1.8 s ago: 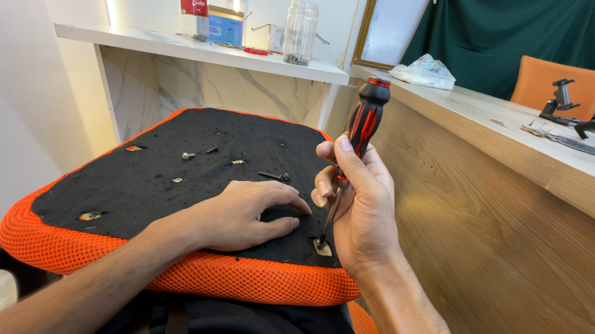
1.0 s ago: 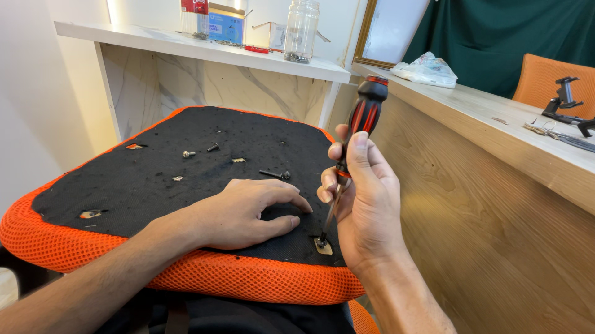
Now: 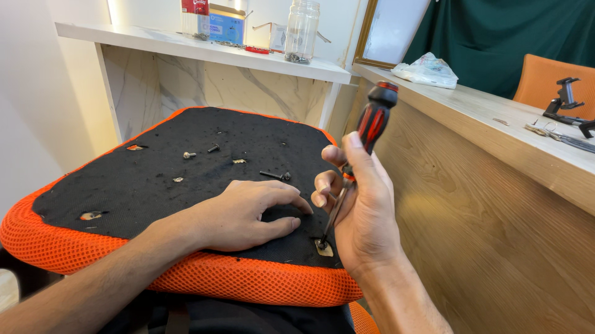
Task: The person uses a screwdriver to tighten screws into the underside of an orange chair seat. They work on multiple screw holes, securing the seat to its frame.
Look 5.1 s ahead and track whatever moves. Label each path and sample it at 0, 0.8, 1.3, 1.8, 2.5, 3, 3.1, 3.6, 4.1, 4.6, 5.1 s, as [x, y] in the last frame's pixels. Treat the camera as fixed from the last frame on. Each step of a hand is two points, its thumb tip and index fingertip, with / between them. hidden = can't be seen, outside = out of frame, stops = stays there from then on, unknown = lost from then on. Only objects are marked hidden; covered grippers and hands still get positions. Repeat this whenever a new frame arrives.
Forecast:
red and black screwdriver: [361, 150] [343, 147] [357, 151] [360, 152] [349, 148] [351, 151] [349, 151] [345, 149] [349, 149] [342, 150] [344, 150]
right hand: [362, 141]/[343, 146] [360, 137]/[329, 139] [366, 133]/[344, 143] [363, 134]/[342, 136] [374, 136]/[324, 136] [381, 138]/[328, 136] [374, 137]/[330, 138] [363, 138]/[332, 138] [359, 134]/[338, 144] [348, 138]/[330, 144] [367, 140]/[333, 147]

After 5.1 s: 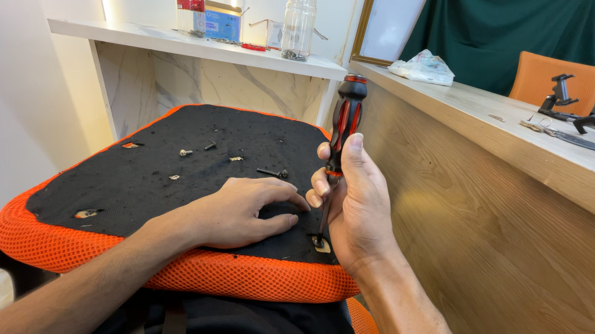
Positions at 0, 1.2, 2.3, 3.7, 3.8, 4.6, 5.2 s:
red and black screwdriver: [340, 147] [347, 149] stops
right hand: [364, 136]/[330, 144] [370, 138]/[331, 136] [375, 130]/[325, 128] [382, 135]/[333, 130] [377, 133]/[329, 131] [379, 136]/[335, 135] [351, 132]/[337, 143]

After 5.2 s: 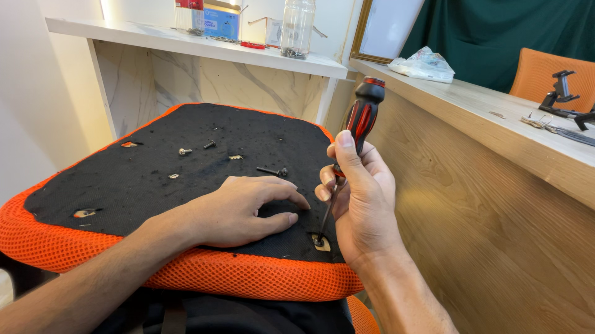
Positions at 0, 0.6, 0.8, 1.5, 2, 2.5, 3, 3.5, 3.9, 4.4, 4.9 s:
red and black screwdriver: [351, 148] [343, 145] [345, 146] [365, 152] [344, 145] [335, 146] [343, 145] [349, 147] [354, 147] [343, 145] [348, 146]
right hand: [352, 130]/[338, 140] [351, 137]/[332, 144] [365, 137]/[329, 136] [347, 135]/[339, 145] [337, 138]/[330, 142] [345, 137]/[326, 145] [351, 135]/[328, 138] [377, 131]/[329, 131] [380, 134]/[331, 131] [373, 132]/[323, 131] [372, 138]/[330, 139]

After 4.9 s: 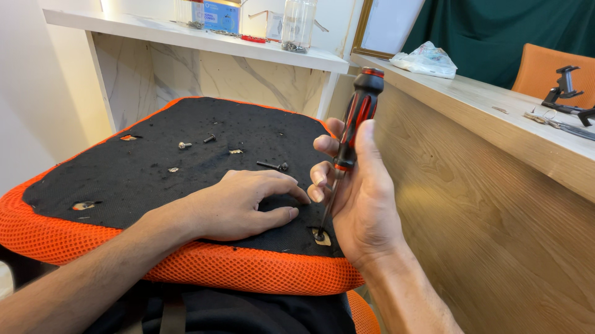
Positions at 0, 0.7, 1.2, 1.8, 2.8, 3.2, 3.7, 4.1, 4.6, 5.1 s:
red and black screwdriver: [351, 140] [349, 141] [354, 143] [345, 141] [374, 149] [362, 144] [356, 143] [355, 143] [347, 141] [354, 142]
right hand: [375, 132]/[332, 133] [376, 130]/[332, 123] [381, 128]/[332, 124] [373, 128]/[324, 131] [370, 129]/[345, 128] [399, 129]/[336, 130] [392, 130]/[330, 124] [371, 127]/[338, 125] [361, 125]/[335, 130] [365, 126]/[340, 132]

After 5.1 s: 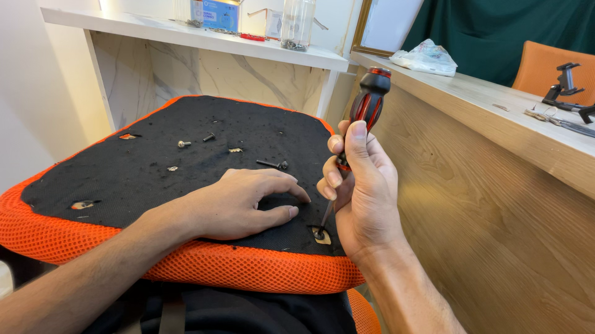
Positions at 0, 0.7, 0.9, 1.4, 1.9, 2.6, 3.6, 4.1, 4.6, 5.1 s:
red and black screwdriver: [354, 140] [360, 141] [354, 141] [357, 142] [358, 142] [347, 139] [342, 139] [346, 140] [349, 142] [341, 140]
right hand: [365, 124]/[340, 130] [368, 127]/[339, 131] [382, 126]/[334, 125] [382, 129]/[336, 127] [393, 124]/[332, 116] [355, 124]/[333, 129] [362, 131]/[327, 127] [371, 127]/[324, 124] [376, 128]/[331, 120] [375, 130]/[322, 124]

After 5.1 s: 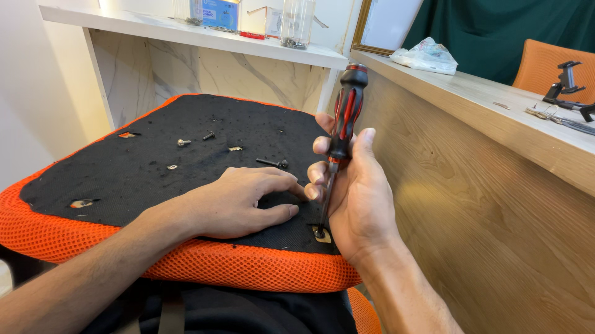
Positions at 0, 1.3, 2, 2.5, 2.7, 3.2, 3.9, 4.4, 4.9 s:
red and black screwdriver: [341, 137] [346, 136] [360, 141] [343, 137] [343, 135] [342, 134] [349, 138] [357, 141] [360, 141]
right hand: [375, 127]/[322, 121] [360, 126]/[336, 129] [342, 127]/[334, 143] [366, 128]/[324, 128] [350, 125]/[331, 134] [347, 124]/[327, 132] [378, 123]/[328, 123] [385, 129]/[334, 128] [348, 128]/[337, 141]

